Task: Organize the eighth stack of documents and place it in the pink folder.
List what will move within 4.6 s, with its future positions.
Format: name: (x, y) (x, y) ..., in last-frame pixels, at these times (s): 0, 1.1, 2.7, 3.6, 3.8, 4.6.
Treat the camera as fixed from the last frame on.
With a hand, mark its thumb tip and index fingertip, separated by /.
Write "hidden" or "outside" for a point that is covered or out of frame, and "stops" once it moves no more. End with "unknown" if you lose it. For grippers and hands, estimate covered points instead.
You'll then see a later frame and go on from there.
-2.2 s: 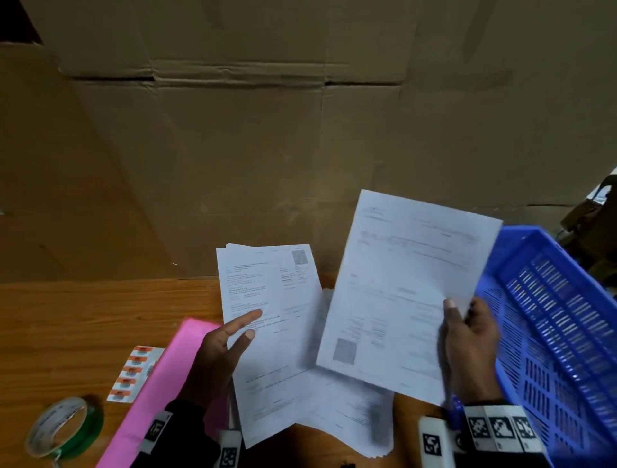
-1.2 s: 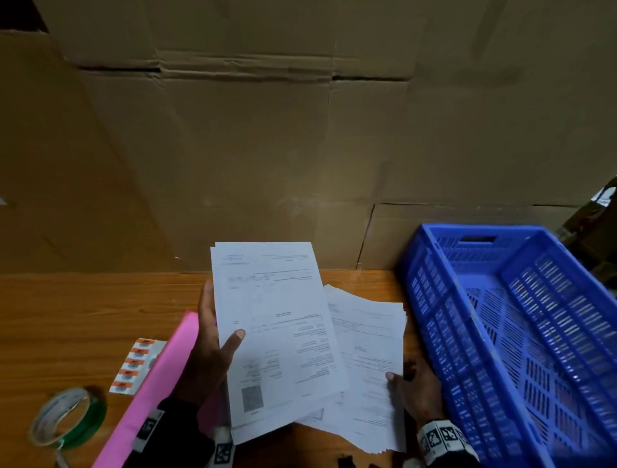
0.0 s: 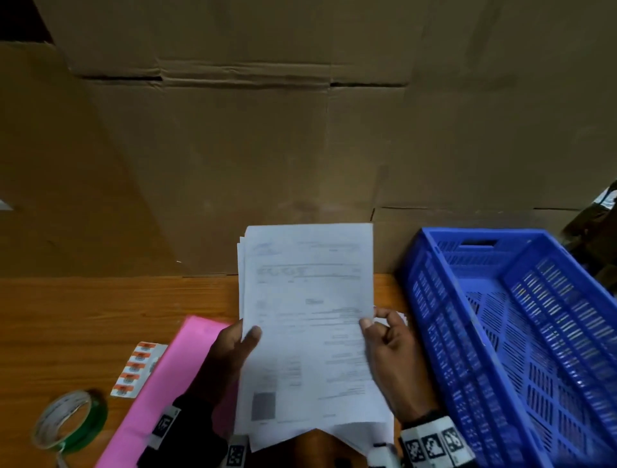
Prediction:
stack of white printed documents: (307, 330) (266, 340) (303, 335) (273, 342) (270, 339) (292, 335)
left hand: (261, 326)/(269, 321) (240, 339)/(219, 292) (244, 311)/(250, 321) (249, 333)/(246, 317) (241, 333)/(206, 282) (258, 330)/(258, 319)
right hand: (364, 318)/(364, 319) (401, 353)/(405, 359) (369, 297)/(371, 294) (391, 370)/(410, 357) (403, 353)/(411, 345) (335, 326)/(336, 323)

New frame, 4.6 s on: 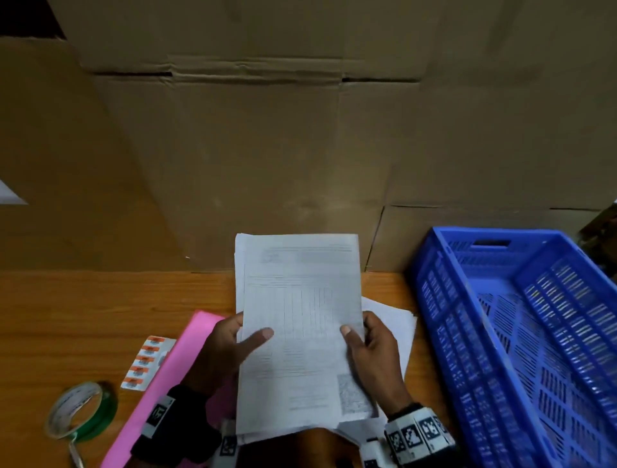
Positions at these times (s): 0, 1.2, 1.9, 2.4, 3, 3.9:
stack of white printed documents: (300, 334) (254, 329) (288, 351) (296, 369) (343, 406) outside
left hand: (266, 328)/(266, 317) (228, 323)/(238, 306) (251, 340)/(261, 322) (237, 376)/(213, 316) (296, 438)/(279, 429) outside/(279, 431)
right hand: (343, 326)/(345, 322) (477, 302)/(477, 293) (319, 346)/(346, 329) (335, 401)/(346, 369) (375, 452)/(385, 432) outside/(400, 451)

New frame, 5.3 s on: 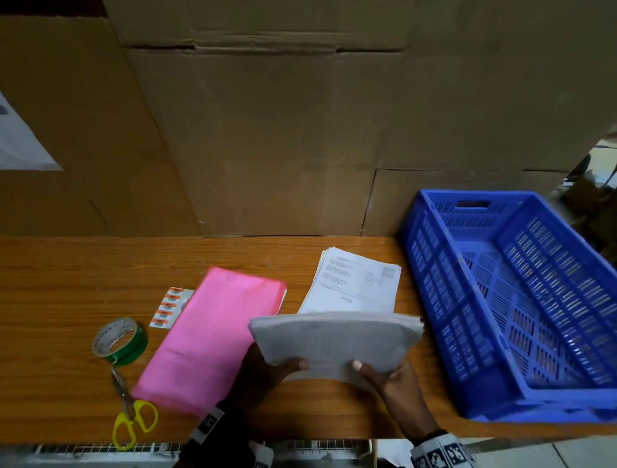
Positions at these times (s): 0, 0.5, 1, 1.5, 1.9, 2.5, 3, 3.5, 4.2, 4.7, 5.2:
stack of white printed documents: (335, 344) (333, 330) (333, 348) (337, 348) (328, 354) (329, 355) (338, 357) (326, 342) (350, 376) (300, 379) (292, 343)
left hand: (315, 364)/(293, 339) (302, 334)/(292, 325) (296, 344)/(286, 312) (301, 338)/(291, 318) (314, 364)/(284, 336) (302, 368)/(286, 340) (296, 367)/(291, 349) (289, 346)/(294, 336) (240, 375)/(244, 348) (223, 354)/(227, 343) (228, 393)/(233, 367)
right hand: (349, 364)/(364, 343) (366, 346)/(367, 333) (373, 351)/(379, 328) (372, 351)/(377, 335) (351, 367)/(361, 344) (357, 376)/(360, 360) (359, 375)/(367, 353) (359, 354)/(355, 347) (375, 369)/(374, 365) (322, 365)/(320, 367) (314, 338)/(314, 341)

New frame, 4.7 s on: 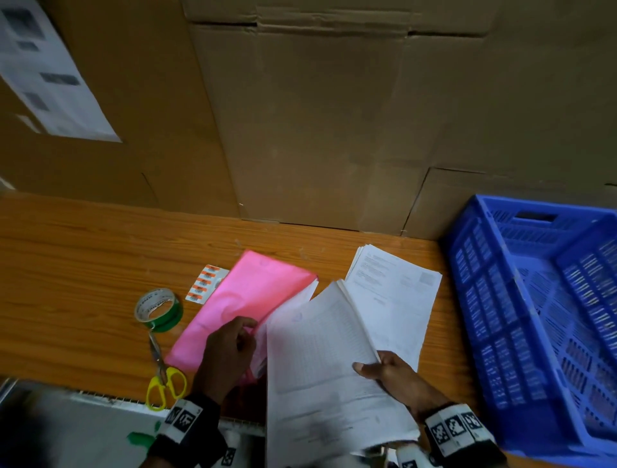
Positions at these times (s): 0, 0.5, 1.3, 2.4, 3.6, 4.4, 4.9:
stack of white printed documents: (326, 376) (319, 338) (319, 344) (323, 325) (319, 335) (318, 327) (316, 331)
left hand: (252, 338)/(258, 328) (253, 376)/(261, 352) (246, 385)/(259, 355) (243, 385)/(259, 356) (277, 353)/(282, 326) (263, 390)/(261, 390) (251, 396)/(264, 378)
right hand: (350, 366)/(347, 367) (342, 336)/(342, 339) (330, 352)/(332, 342) (345, 344)/(346, 332) (322, 362)/(319, 347) (335, 347)/(332, 337) (324, 355)/(324, 342)

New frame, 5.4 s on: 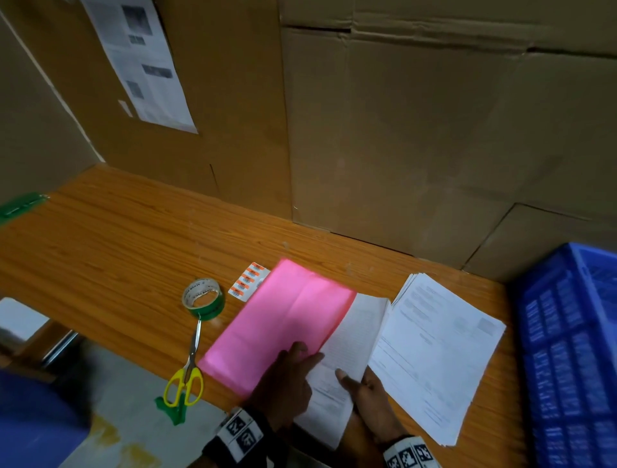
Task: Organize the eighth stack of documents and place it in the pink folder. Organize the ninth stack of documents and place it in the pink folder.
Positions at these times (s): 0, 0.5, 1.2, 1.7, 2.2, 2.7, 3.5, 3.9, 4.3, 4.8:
stack of white printed documents: (347, 362) (338, 351) (342, 318) (339, 320) hidden hidden hidden hidden hidden hidden
stack of white printed documents: (437, 352) (437, 352) (437, 352) (437, 352) (437, 352) (437, 352) (444, 350) (445, 329) (408, 303) (389, 306)
pink folder: (278, 328) (278, 324) (279, 319) (276, 317) (296, 301) stops
left hand: (308, 378)/(323, 346) (306, 361)/(327, 335) (307, 355)/(324, 333) (301, 357)/(323, 331) (314, 325)/(328, 330) (381, 324)/(393, 328) (395, 325)/(406, 319) (409, 324)/(403, 271) (382, 297)/(379, 259) (369, 294)/(379, 284)
right hand: (338, 373)/(337, 362) (333, 354)/(337, 334) (308, 350)/(304, 347) (312, 364)/(308, 369) (413, 364)/(418, 372) (467, 388)/(480, 402) (495, 396)/(508, 409) (477, 372)/(492, 391) (466, 376)/(485, 384) (489, 382)/(503, 394)

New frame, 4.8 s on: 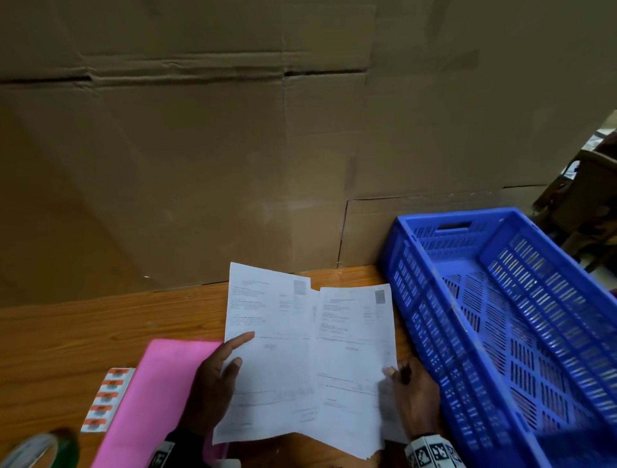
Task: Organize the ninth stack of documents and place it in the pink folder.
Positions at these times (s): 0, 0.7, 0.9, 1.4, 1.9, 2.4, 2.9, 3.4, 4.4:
stack of white printed documents: (270, 355) (257, 367) (312, 339) (261, 354) (257, 350) (289, 356) (268, 348) (249, 350) (245, 347)
left hand: (243, 356)/(254, 335) (247, 345)/(256, 334) (240, 340)/(262, 333) (236, 358)/(218, 311) (229, 350)/(240, 329) (258, 357)/(253, 336) (239, 355)/(219, 304) (227, 343)/(238, 321) (221, 358)/(203, 309)
right hand: (386, 369)/(398, 375) (400, 333)/(407, 343) (363, 339)/(372, 348) (367, 382)/(384, 371) (428, 334)/(428, 333) (335, 361)/(340, 356) (371, 377)/(382, 382) (410, 325)/(410, 321) (369, 376)/(378, 378)

